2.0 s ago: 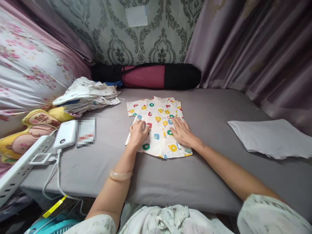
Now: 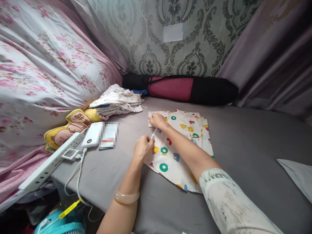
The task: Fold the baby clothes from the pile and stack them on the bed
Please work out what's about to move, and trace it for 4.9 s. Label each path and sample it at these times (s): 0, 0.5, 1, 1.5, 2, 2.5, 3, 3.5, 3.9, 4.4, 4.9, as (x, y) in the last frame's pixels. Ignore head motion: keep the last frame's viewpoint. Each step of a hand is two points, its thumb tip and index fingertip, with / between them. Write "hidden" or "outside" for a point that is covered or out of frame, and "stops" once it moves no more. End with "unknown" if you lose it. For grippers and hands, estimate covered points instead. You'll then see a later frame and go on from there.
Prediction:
white baby shirt with colorful letters: (179, 148) (180, 150) (187, 152) stops
left hand: (153, 139)/(151, 144) (157, 141)/(154, 144) (174, 147)/(168, 148) (170, 147)/(172, 147) (183, 157)/(175, 142) (185, 156)/(177, 141) (187, 161)/(179, 146) (187, 161)/(180, 146) (187, 161)/(180, 147) (183, 155)/(180, 146) (158, 136)/(161, 133)
right hand: (149, 119)/(152, 118) (157, 115)/(156, 116) (184, 122)/(183, 117) (186, 123)/(183, 120) (166, 119)/(169, 114) (170, 115)/(171, 111) (173, 118)/(175, 113) (186, 117)/(188, 114) (186, 118)/(187, 114) (179, 126)/(180, 120) (171, 134)/(173, 127)

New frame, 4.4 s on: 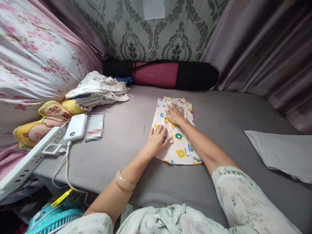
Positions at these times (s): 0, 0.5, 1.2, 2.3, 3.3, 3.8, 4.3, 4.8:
white baby shirt with colorful letters: (175, 131) (175, 131) (175, 131) (175, 131) (175, 131) (175, 132) (175, 129) (175, 122)
left hand: (170, 136)/(168, 129) (146, 122)/(149, 119) (153, 124)/(156, 121) (168, 150)/(167, 136) (160, 160)/(163, 149) (151, 151)/(160, 149) (152, 143)/(157, 142) (154, 132)/(151, 136)
right hand: (166, 111)/(167, 106) (158, 120)/(161, 112) (162, 128)/(163, 119) (173, 145)/(172, 133) (188, 165)/(182, 150) (204, 164)/(190, 154) (200, 152)/(190, 149) (197, 139)/(198, 145)

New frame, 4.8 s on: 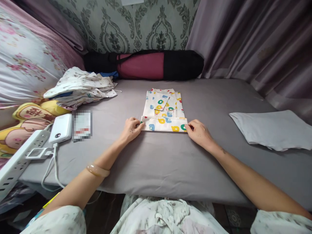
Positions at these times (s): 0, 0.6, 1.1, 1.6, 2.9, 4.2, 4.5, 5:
left hand: (144, 123)/(142, 129) (151, 126)/(152, 117) (160, 129)/(159, 120) (162, 127)/(161, 121) (157, 128)/(160, 118) (159, 134)/(161, 126) (160, 131)/(159, 131) (157, 130)/(158, 127)
right hand: (186, 125)/(187, 131) (176, 126)/(174, 119) (163, 133)/(159, 123) (166, 128)/(159, 122) (173, 127)/(166, 118) (173, 133)/(169, 123) (175, 132)/(171, 128) (182, 126)/(173, 123)

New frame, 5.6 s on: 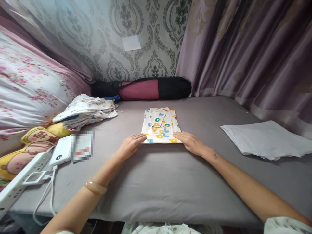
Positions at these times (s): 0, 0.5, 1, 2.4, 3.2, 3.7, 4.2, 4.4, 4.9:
white baby shirt with colorful letters: (161, 127) (161, 139) (161, 129) stops
left hand: (137, 144)/(148, 139) (135, 156)/(144, 153) (142, 126)/(143, 125) (145, 121)/(144, 121) (146, 121)/(145, 122) (158, 126)/(156, 120) (158, 126)/(157, 121) (158, 127)/(157, 121) (158, 123)/(158, 118)
right hand: (184, 140)/(172, 137) (189, 155)/(175, 153) (180, 125)/(178, 125) (176, 119)/(177, 120) (178, 120)/(178, 119) (160, 125)/(159, 118) stops

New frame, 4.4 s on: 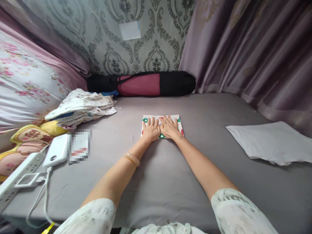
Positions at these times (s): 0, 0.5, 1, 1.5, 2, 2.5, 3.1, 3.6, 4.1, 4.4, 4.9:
left hand: (159, 126)/(158, 120) (159, 122)/(159, 117) (159, 123)/(159, 117) (159, 123)/(156, 117) (155, 124)/(150, 118) (153, 126)/(149, 119) (159, 127)/(156, 121) (158, 123)/(157, 116) (159, 123)/(158, 117) (158, 123)/(157, 117) (156, 122)/(153, 117)
right hand: (161, 124)/(160, 118) (162, 123)/(161, 117) (162, 123)/(162, 117) (162, 122)/(166, 116) (167, 122)/(170, 116) (168, 124)/(170, 116) (162, 126)/(163, 119) (162, 123)/(162, 116) (161, 123)/(160, 117) (163, 122)/(162, 117) (165, 122)/(168, 116)

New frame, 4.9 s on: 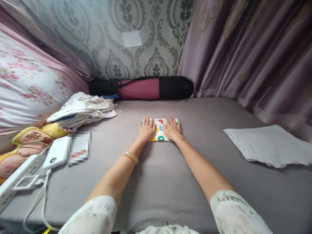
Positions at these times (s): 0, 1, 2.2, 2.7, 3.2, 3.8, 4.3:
white baby shirt with colorful letters: (161, 130) (161, 130) (162, 128) (163, 110) (162, 129) stops
left hand: (155, 125)/(153, 120) (161, 131)/(158, 125) (151, 120)/(151, 116) (150, 103)/(150, 101) (146, 137)/(155, 136) (157, 126)/(159, 119) (162, 126)/(160, 120)
right hand: (165, 124)/(167, 119) (163, 130)/(164, 123) (171, 117)/(168, 118) (178, 104)/(174, 103) (178, 136)/(172, 138) (169, 125)/(166, 118) (164, 127)/(163, 120)

